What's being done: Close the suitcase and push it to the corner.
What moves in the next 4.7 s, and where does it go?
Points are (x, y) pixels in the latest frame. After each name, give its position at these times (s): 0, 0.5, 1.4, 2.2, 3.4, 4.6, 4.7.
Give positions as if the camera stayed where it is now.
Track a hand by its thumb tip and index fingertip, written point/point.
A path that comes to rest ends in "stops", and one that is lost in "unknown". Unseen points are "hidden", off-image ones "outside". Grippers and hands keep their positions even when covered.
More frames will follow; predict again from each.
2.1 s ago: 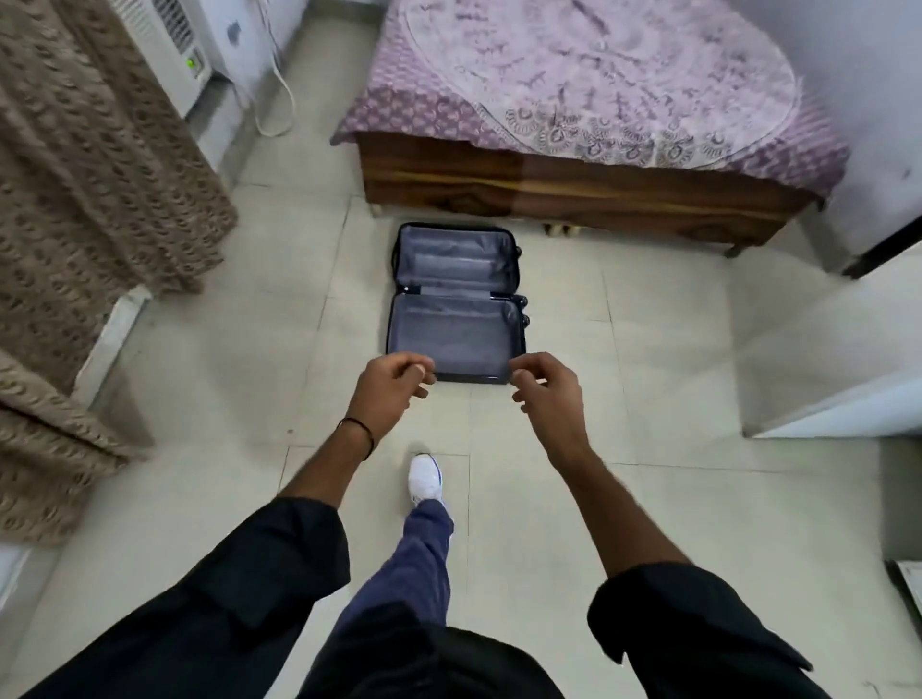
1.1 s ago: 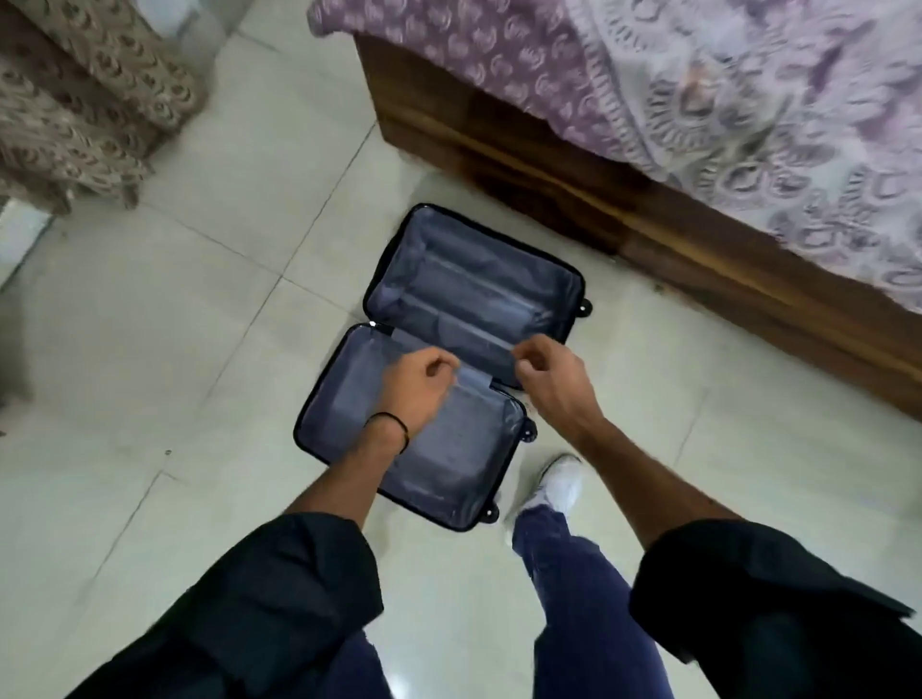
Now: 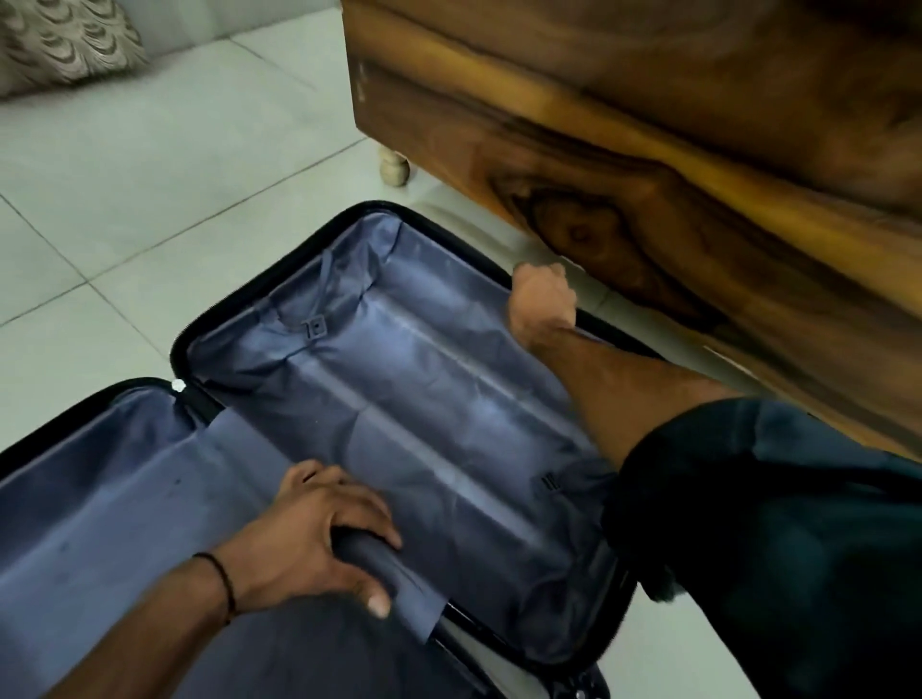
black hard-shell suitcase: (353, 476) (329, 475) (167, 605) (324, 431) (329, 397) (282, 392) (286, 390)
left hand: (394, 613)/(405, 545) (401, 578)/(385, 546) outside (75, 405)/(157, 417) (173, 607)/(208, 583) outside/(190, 588) outside/(181, 572)
right hand: (531, 285)/(526, 275) (564, 198)/(555, 201) outside (145, 674)/(135, 588) outside (495, 450)/(576, 401) (499, 446)/(577, 398)

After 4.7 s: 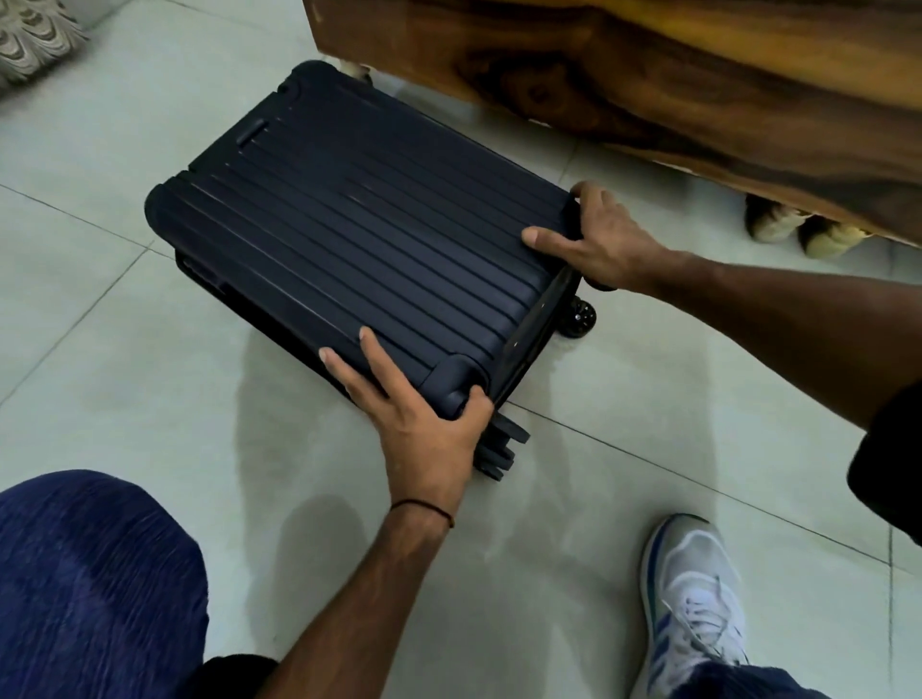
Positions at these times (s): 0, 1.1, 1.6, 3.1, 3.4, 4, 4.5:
black hard-shell suitcase: (372, 242) (252, 235) (253, 227) (300, 202) (304, 200) (395, 209) (434, 229)
left hand: (485, 386)/(369, 326) (300, 391)/(283, 301) (338, 360)/(291, 292) (256, 309)/(125, 296) (266, 286)/(215, 305) (416, 344)/(410, 367) (431, 332)/(417, 354)
right hand: (526, 231)/(568, 201) (431, 312)/(438, 299) (415, 280)/(414, 268) (415, 350)/(415, 361) (418, 345)/(415, 350) (411, 418)/(406, 411) (506, 422)/(499, 423)

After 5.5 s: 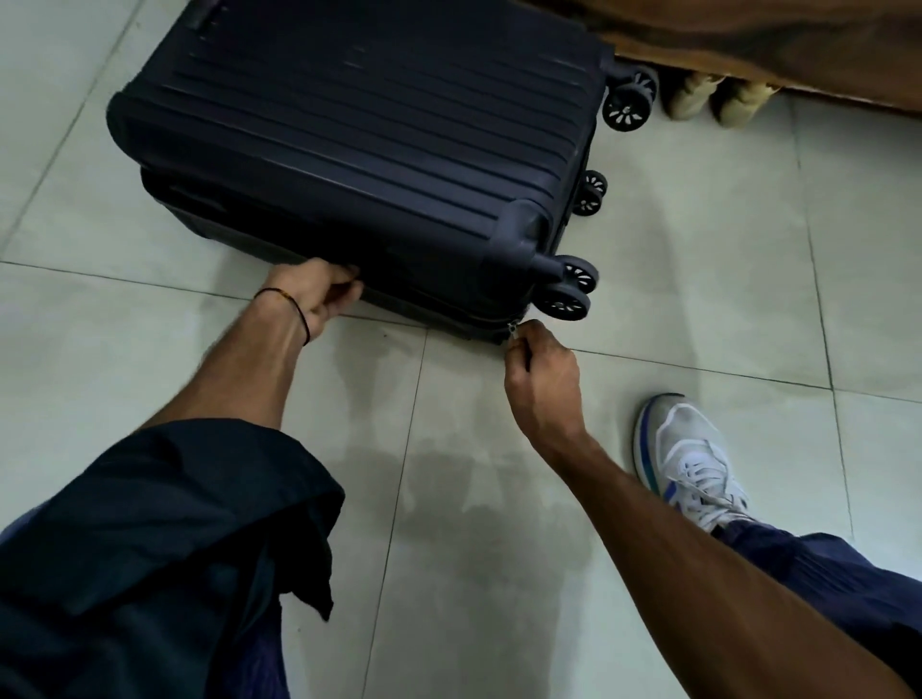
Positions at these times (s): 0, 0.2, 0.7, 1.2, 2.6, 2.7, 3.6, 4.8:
black hard-shell suitcase: (367, 151) (426, 163) (506, 185) (504, 188) (312, 176) (312, 172) (519, 163) (511, 166)
left hand: (352, 276)/(351, 268) (423, 294)/(421, 286) (383, 266)/(395, 260) (405, 281)/(421, 254) (293, 369)/(301, 357) (219, 402)/(224, 381) (294, 325)/(312, 294) (344, 360)/(355, 363)
right hand: (515, 341)/(509, 348) (535, 358)/(531, 363) (530, 364)/(519, 366) (525, 375)/(514, 378) (430, 324)/(409, 316) (430, 324)/(407, 313) (358, 367)/(349, 364) (417, 313)/(419, 322)

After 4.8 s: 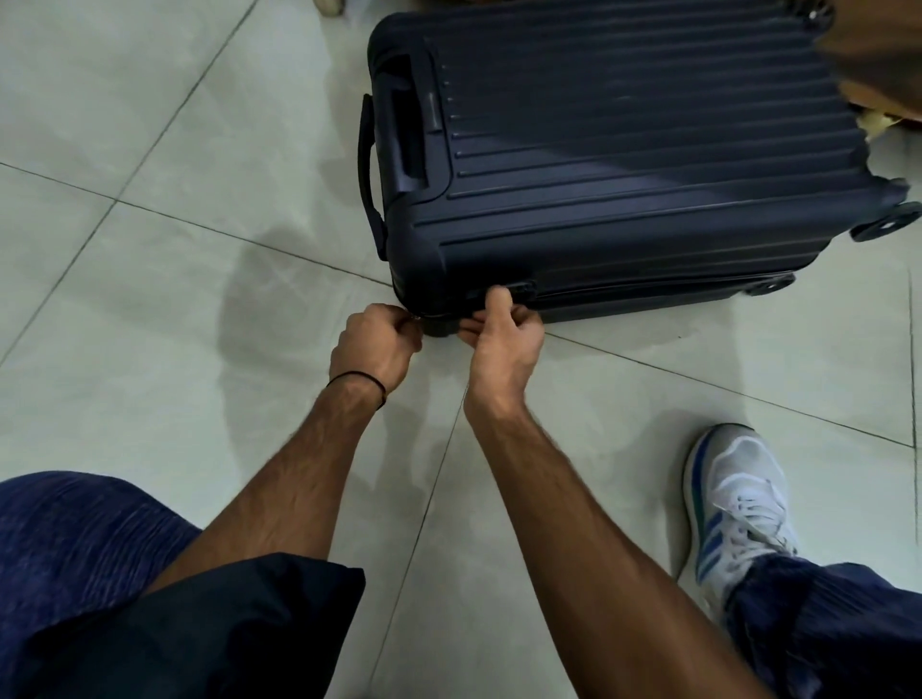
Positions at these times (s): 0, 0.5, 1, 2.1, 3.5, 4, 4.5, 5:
black hard-shell suitcase: (612, 161) (613, 162) (604, 143) (621, 171) (705, 281) (786, 300) (807, 294) (825, 294)
left hand: (413, 331)/(422, 337) (386, 302)/(391, 317) (355, 296)/(365, 297) (440, 364)/(435, 371) (453, 288)/(457, 305) (566, 308)/(563, 327) (587, 297)/(587, 312) (578, 342)/(593, 356)
right hand: (493, 295)/(491, 306) (519, 314)/(526, 316) (383, 248)/(386, 199) (418, 299)/(401, 223) (509, 371)/(522, 370) (634, 480)/(657, 487) (648, 476)/(666, 478) (661, 488)/(675, 490)

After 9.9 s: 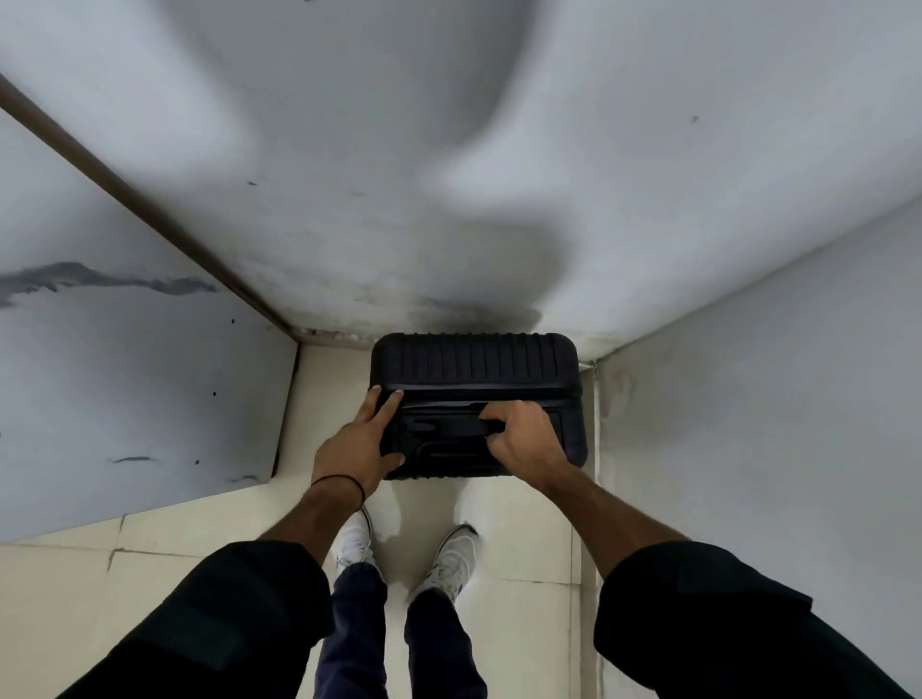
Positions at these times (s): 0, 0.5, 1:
left hand: (401, 456)/(396, 388) (387, 441)/(401, 390) (408, 441)/(404, 403)

